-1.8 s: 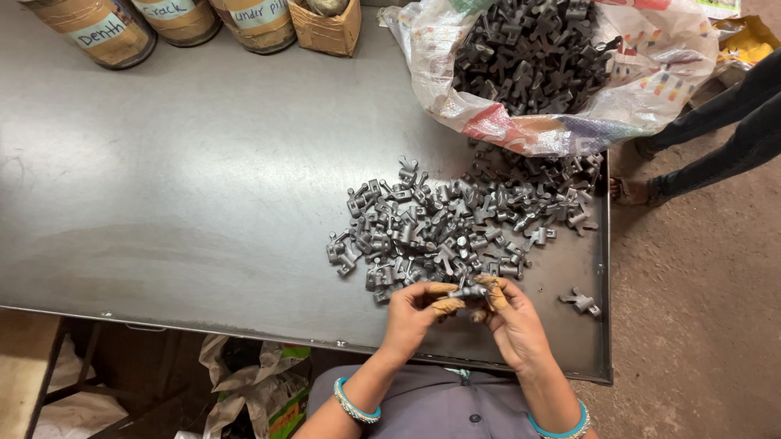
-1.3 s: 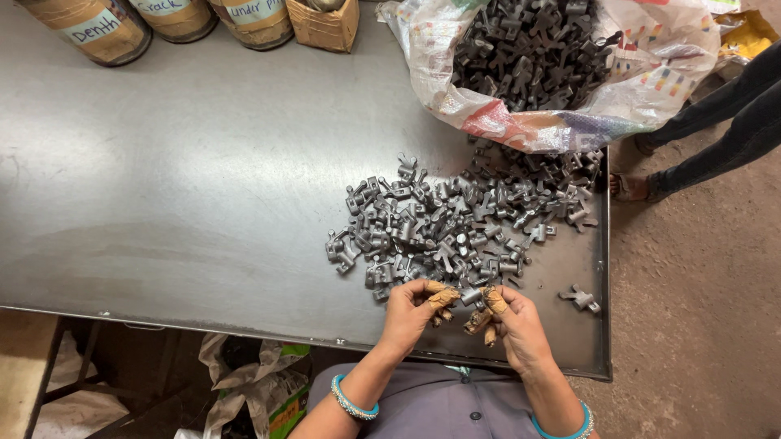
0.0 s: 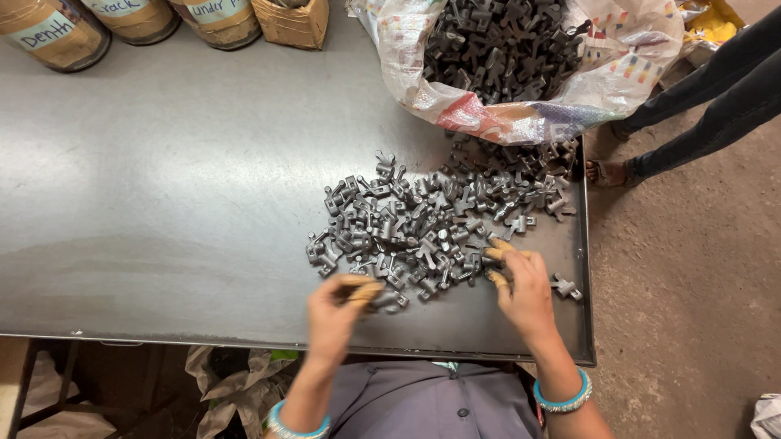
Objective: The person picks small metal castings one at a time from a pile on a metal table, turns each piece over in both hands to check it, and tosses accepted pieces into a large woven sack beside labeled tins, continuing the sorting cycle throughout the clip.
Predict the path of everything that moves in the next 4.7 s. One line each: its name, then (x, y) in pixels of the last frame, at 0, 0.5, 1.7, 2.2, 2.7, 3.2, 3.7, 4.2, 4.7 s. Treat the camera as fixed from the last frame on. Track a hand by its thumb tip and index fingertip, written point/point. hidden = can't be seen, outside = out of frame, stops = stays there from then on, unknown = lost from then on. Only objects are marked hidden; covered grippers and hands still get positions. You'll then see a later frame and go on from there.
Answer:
small metal casting: (386, 299) (123, 387) hidden hidden hidden hidden hidden hidden hidden
small metal casting: hidden hidden (469, 300) (463, 271) hidden hidden hidden hidden hidden
small metal casting: hidden hidden hidden hidden (471, 300) (477, 293) (490, 158) hidden hidden
left hand: (370, 291)/(371, 282) (84, 399)/(88, 404) (406, 268)/(394, 248) (401, 280)/(396, 258) (423, 288)/(418, 266) (423, 294)/(420, 271) (420, 291)/(415, 268) stops
right hand: (492, 279)/(493, 254) (502, 290)/(525, 262) (475, 303)/(478, 289) (477, 281)/(479, 255) (469, 317)/(475, 281) (493, 281)/(483, 277) (480, 238)/(494, 214) (462, 276)/(463, 262) (448, 254)/(459, 241)

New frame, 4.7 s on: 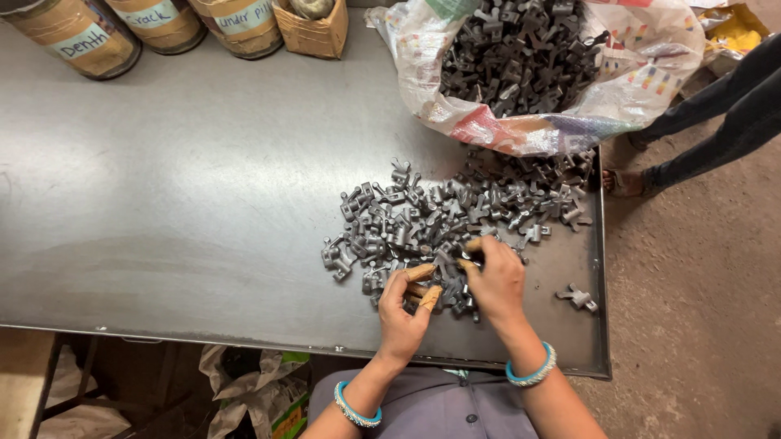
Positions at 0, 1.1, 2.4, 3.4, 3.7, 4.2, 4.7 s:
small metal casting: (456, 259) (466, 314) hidden hidden hidden hidden hidden
left hand: (432, 294)/(429, 271) (416, 276)/(422, 270) (465, 318)/(464, 287) (442, 306)/(438, 291) (425, 274)/(451, 284) (426, 275)/(449, 281) (410, 274)/(427, 272)
right hand: (461, 261)/(473, 248) (481, 305)/(467, 301) (514, 288)/(514, 276) (473, 310)/(478, 283) (480, 304)/(485, 280) (477, 287)/(477, 276) (464, 316)/(461, 278)

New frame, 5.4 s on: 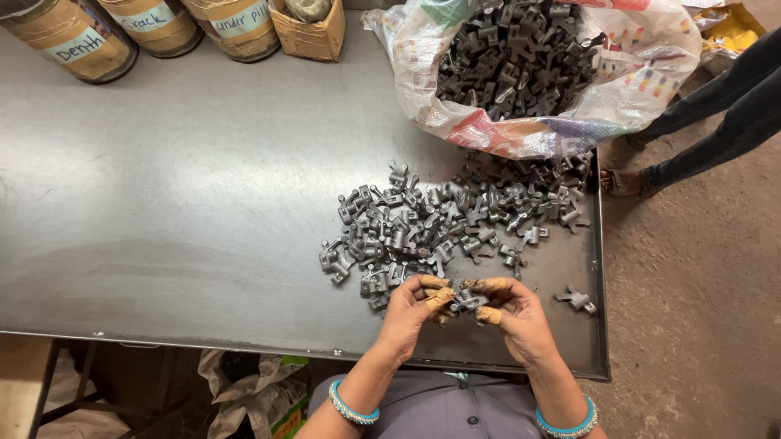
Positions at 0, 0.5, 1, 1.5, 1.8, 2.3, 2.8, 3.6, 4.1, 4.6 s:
small metal casting: (469, 300) (573, 321) stops
small metal casting: hidden hidden (421, 291) (477, 293) (465, 291) (454, 298) hidden hidden hidden hidden
small metal casting: hidden hidden hidden hidden hidden hidden (440, 259) (471, 303) hidden hidden
small metal casting: hidden hidden hidden hidden hidden hidden hidden hidden (462, 276) (486, 285)
left hand: (444, 296)/(446, 286) (417, 285)/(419, 273) (406, 280)/(408, 267) (436, 288)/(443, 273) (444, 288)/(446, 283) (438, 292)/(438, 290) (432, 305)/(415, 260) (444, 315)/(430, 274) (442, 317)/(427, 284) (451, 306)/(438, 278)
right hand: (479, 308)/(480, 283) (588, 336)/(592, 321) (444, 317)/(425, 304) (494, 289)/(499, 273) (481, 287)/(476, 270) (464, 288)/(463, 286) (450, 274)/(437, 242) (477, 305)/(477, 281) (463, 286)/(459, 259) (499, 273)/(490, 267)

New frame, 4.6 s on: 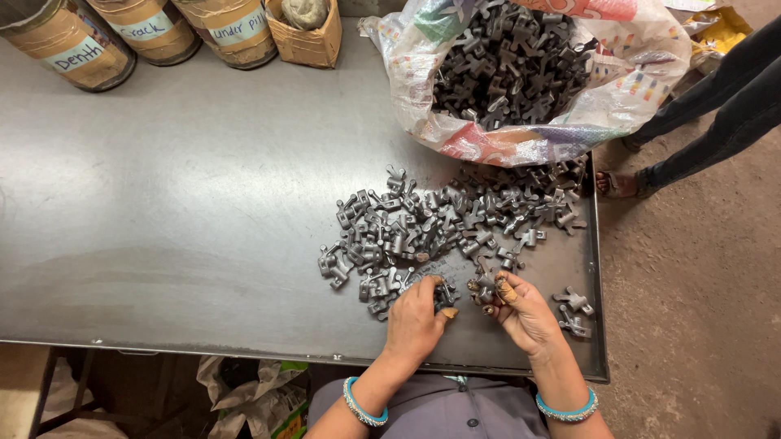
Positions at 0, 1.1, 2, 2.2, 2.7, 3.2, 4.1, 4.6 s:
small metal casting: hidden (452, 291) (501, 188) hidden hidden hidden hidden hidden
small metal casting: hidden hidden (451, 295) (451, 295) (467, 290) (462, 320) hidden hidden
left hand: (450, 310)/(437, 281) (415, 278)/(435, 273) (404, 314)/(377, 273) (402, 324)/(376, 269) (424, 330)/(401, 279) (439, 337)/(423, 280) (429, 327)/(423, 272) (441, 316)/(434, 265)
right hand: (498, 275)/(488, 270) (462, 300)/(463, 269) (492, 255)/(509, 229) (444, 313)/(469, 282) (469, 297)/(476, 281) (475, 328)/(468, 302) (466, 300)/(484, 275) (508, 283)/(495, 272)

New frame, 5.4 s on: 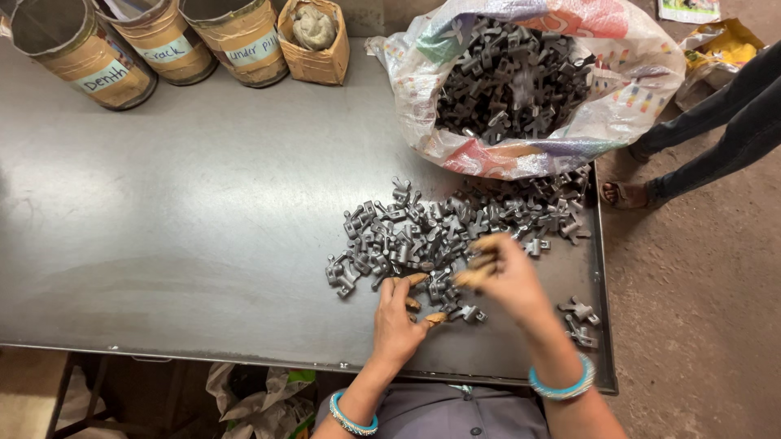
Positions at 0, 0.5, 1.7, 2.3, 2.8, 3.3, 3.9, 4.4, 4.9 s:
small metal casting: hidden hidden hidden hidden hidden (477, 297) (470, 303) (503, 125) hidden
left hand: (434, 317)/(422, 276) (436, 315)/(428, 283) (429, 305)/(429, 285) (455, 316)/(455, 302) (417, 300)/(421, 281) (428, 308)/(435, 283) (454, 306)/(460, 289) (429, 308)/(422, 294) (433, 305)/(430, 282)
right hand: (457, 277)/(474, 246) (470, 301)/(473, 276) (469, 329)/(482, 306) (475, 318)/(470, 309) (454, 295)/(469, 269) (473, 302)/(484, 283) (483, 305)/(466, 296) (467, 280)/(486, 241) (454, 300)/(470, 274)

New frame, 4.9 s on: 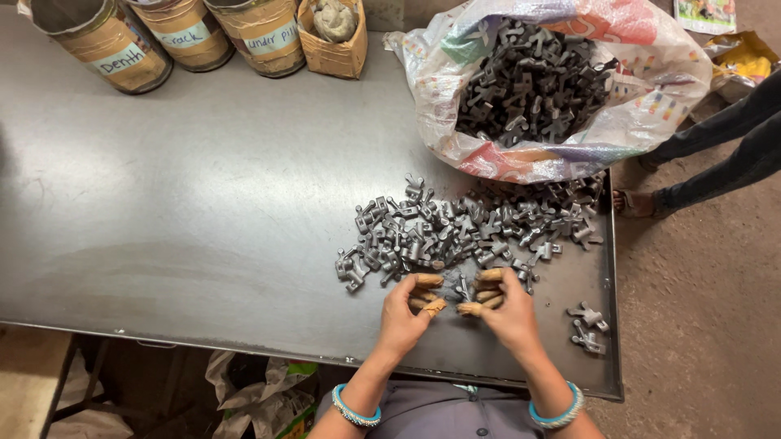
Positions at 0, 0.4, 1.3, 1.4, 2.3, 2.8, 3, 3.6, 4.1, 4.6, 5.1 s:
small metal casting: (463, 288) (476, 306) hidden hidden hidden hidden hidden hidden hidden hidden hidden
small metal casting: hidden hidden (440, 278) (461, 300) (492, 302) (521, 172) hidden hidden hidden hidden hidden
small metal casting: hidden hidden hidden hidden hidden hidden (474, 285) (484, 297) (498, 297) (471, 324) hidden
left hand: (439, 304)/(436, 281) (453, 309)/(459, 295) (382, 295)/(354, 251) (387, 299)/(359, 256) (430, 329)/(415, 305) (454, 340)/(430, 319) (447, 341)/(430, 317) (458, 342)/(440, 322) (465, 344)/(449, 322) (455, 329)/(433, 316) (424, 305)/(422, 291)
right hand: (460, 300)/(476, 275) (486, 296)/(470, 294) (435, 287)/(442, 264) (463, 313)/(466, 285) (509, 290)/(493, 287) (510, 266)/(526, 239) (466, 297)/(485, 271) (478, 310)/(494, 289) (509, 284)/(493, 278) (483, 321)/(485, 308) (450, 290)/(470, 265)

